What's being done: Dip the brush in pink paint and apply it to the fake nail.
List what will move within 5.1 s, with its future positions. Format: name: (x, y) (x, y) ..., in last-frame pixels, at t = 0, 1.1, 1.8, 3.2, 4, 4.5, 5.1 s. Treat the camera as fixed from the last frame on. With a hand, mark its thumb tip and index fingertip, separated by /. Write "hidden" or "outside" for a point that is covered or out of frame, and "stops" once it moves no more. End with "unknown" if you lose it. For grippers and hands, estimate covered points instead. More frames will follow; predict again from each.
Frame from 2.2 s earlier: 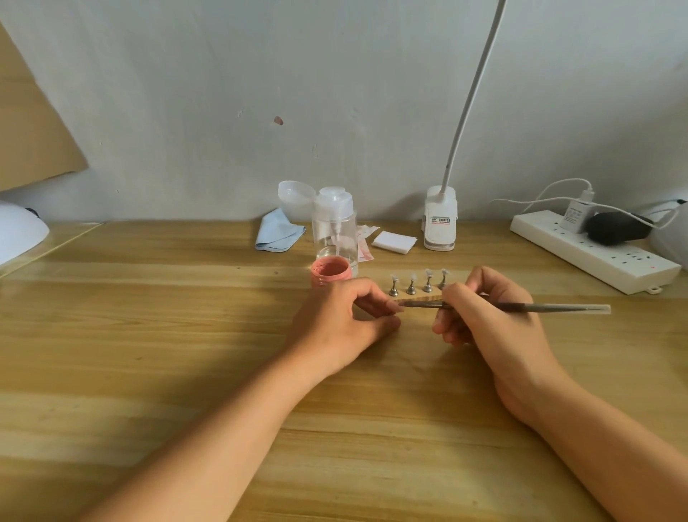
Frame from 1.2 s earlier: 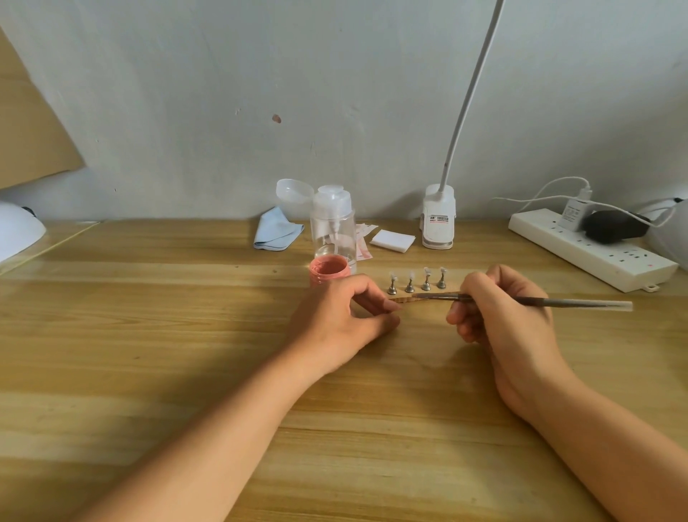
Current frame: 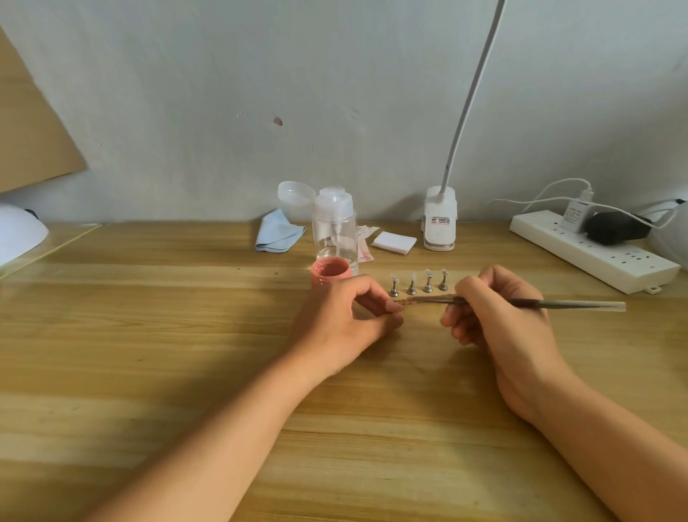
thin nail art brush: (516, 303) (462, 222) (509, 304) (420, 292) (465, 316) (384, 198) (354, 232)
fake nail on metal stand: (393, 307) (394, 309) (390, 304) hidden hidden (380, 284) (380, 284)
fake nail on metal stand: (394, 286) (394, 286) (394, 286) (392, 287) (409, 300) (407, 309) (383, 312)
left hand: (406, 319)/(397, 312) (401, 319)/(393, 315) (402, 316)/(400, 304) (389, 288)/(383, 287) (417, 316)/(430, 302) (408, 311)/(402, 324) (385, 316)/(397, 329)
right hand: (456, 287)/(463, 291) (415, 208)/(409, 224) (452, 282)/(470, 295) (403, 297)/(403, 272) (412, 311)/(437, 285) (355, 187)/(341, 218) (332, 225)/(349, 246)

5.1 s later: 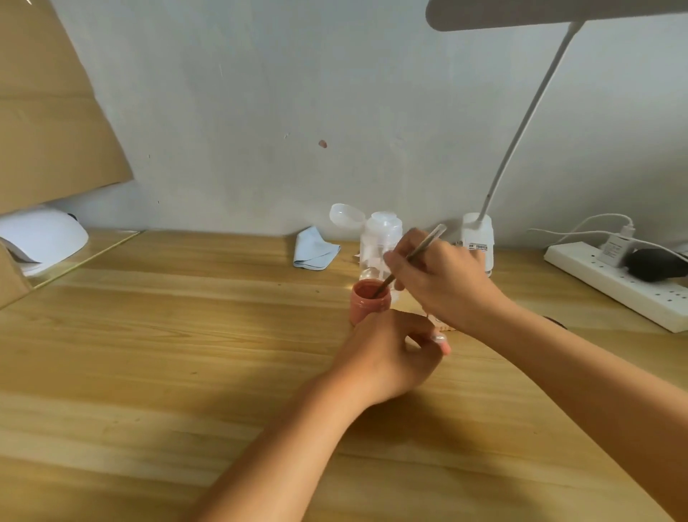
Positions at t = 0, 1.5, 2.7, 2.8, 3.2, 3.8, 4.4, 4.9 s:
thin nail art brush: (409, 258) (568, 356) (565, 357) (566, 359) (565, 358) (577, 357) (573, 359) (571, 359)
left hand: (437, 343)/(453, 357) (451, 346)/(456, 335) (451, 347)/(455, 335) (449, 348)/(453, 336) (449, 347)/(457, 336) (450, 347)/(453, 338) (450, 347)/(454, 335) (451, 348)/(456, 332)
right hand: (389, 250)/(401, 270) (500, 319)/(507, 342) (498, 323)/(506, 345) (497, 324)/(504, 345) (497, 321)/(504, 344) (506, 319)/(514, 342) (501, 321)/(508, 342) (501, 321)/(508, 343)

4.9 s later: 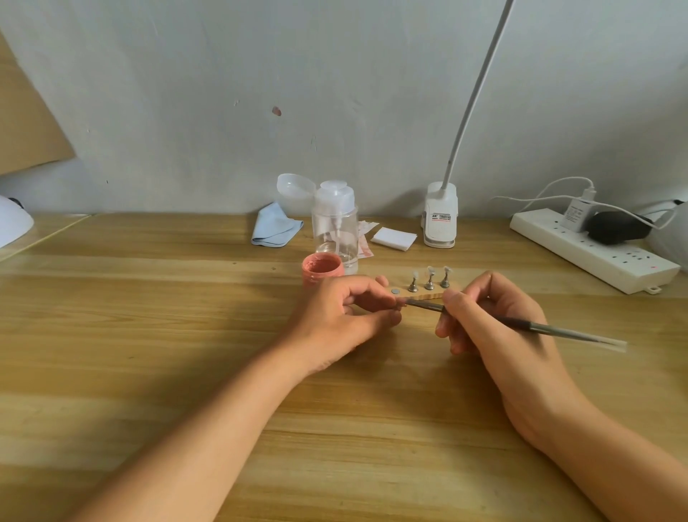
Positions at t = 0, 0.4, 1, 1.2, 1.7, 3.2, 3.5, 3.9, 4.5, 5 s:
thin nail art brush: (514, 323) (513, 323) (533, 319) (531, 317) (524, 319) (514, 319) (508, 321) (515, 320) stops
right hand: (446, 288)/(455, 310) (445, 287)/(455, 309) (469, 281)/(473, 302) (469, 281)/(474, 302) (457, 286)/(466, 309) (447, 282)/(456, 306) (443, 287)/(456, 314) (448, 288)/(460, 314) stops

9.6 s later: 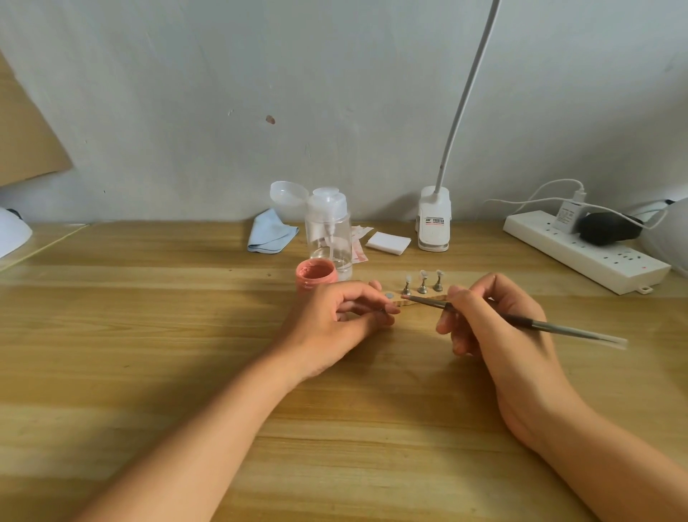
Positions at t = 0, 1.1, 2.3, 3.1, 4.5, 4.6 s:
thin nail art brush: (514, 320) (493, 329) (482, 338) (488, 325) (464, 337) (463, 337)
fake nail on metal stand: (390, 309) (411, 305) (419, 299) (435, 291) (388, 284) (388, 284)
fake nail on metal stand: (406, 285) (406, 285) (406, 285) (406, 285) (431, 313) (430, 312)
wooden nail stand base: (409, 296) (409, 296) hidden (403, 304) (414, 321) (412, 319)
left hand: (395, 322)/(401, 305) (400, 304)/(418, 299) (408, 297)/(391, 290) (392, 313)/(378, 301) (394, 330)/(383, 314) (392, 327)/(379, 315)
right hand: (451, 286)/(460, 309) (441, 285)/(427, 287) (411, 311)/(418, 303) (430, 301)/(437, 296) (441, 325)/(438, 311) (441, 322)/(437, 310)

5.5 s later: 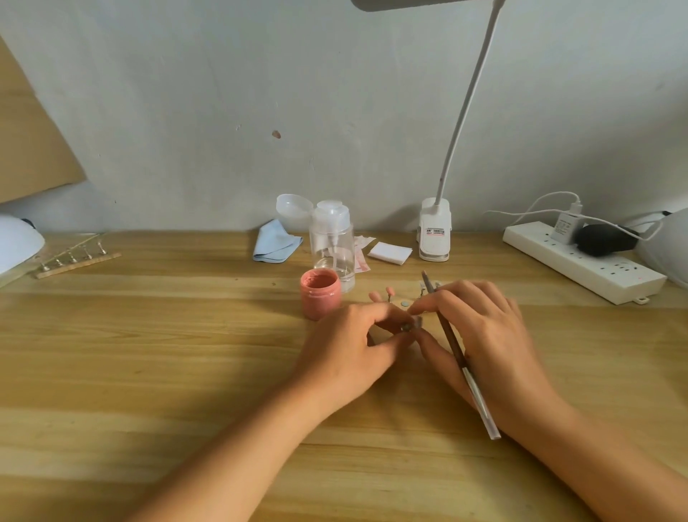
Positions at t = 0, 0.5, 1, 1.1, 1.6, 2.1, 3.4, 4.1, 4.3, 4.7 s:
thin nail art brush: (458, 353) (462, 351) (523, 347) (520, 348) (505, 351) (503, 355) (353, 243) (494, 323) stops
fake nail on metal stand: (412, 324) (410, 319) (401, 314) (400, 313) (400, 315) (401, 314) (383, 314) (383, 321) stops
left hand: (413, 334)/(419, 323) (414, 332)/(427, 330) (398, 325)/(413, 322) (398, 325)/(411, 319) (401, 325)/(415, 316) (404, 324)/(411, 317) (395, 322)/(400, 324) (395, 327)/(397, 318) stops
right hand: (418, 336)/(415, 313) (420, 327)/(417, 314) (445, 309)/(450, 315) (440, 314)/(447, 323) (428, 318)/(438, 320) (428, 320)/(438, 321) (332, 256)/(338, 259) (440, 307)/(440, 320) stops

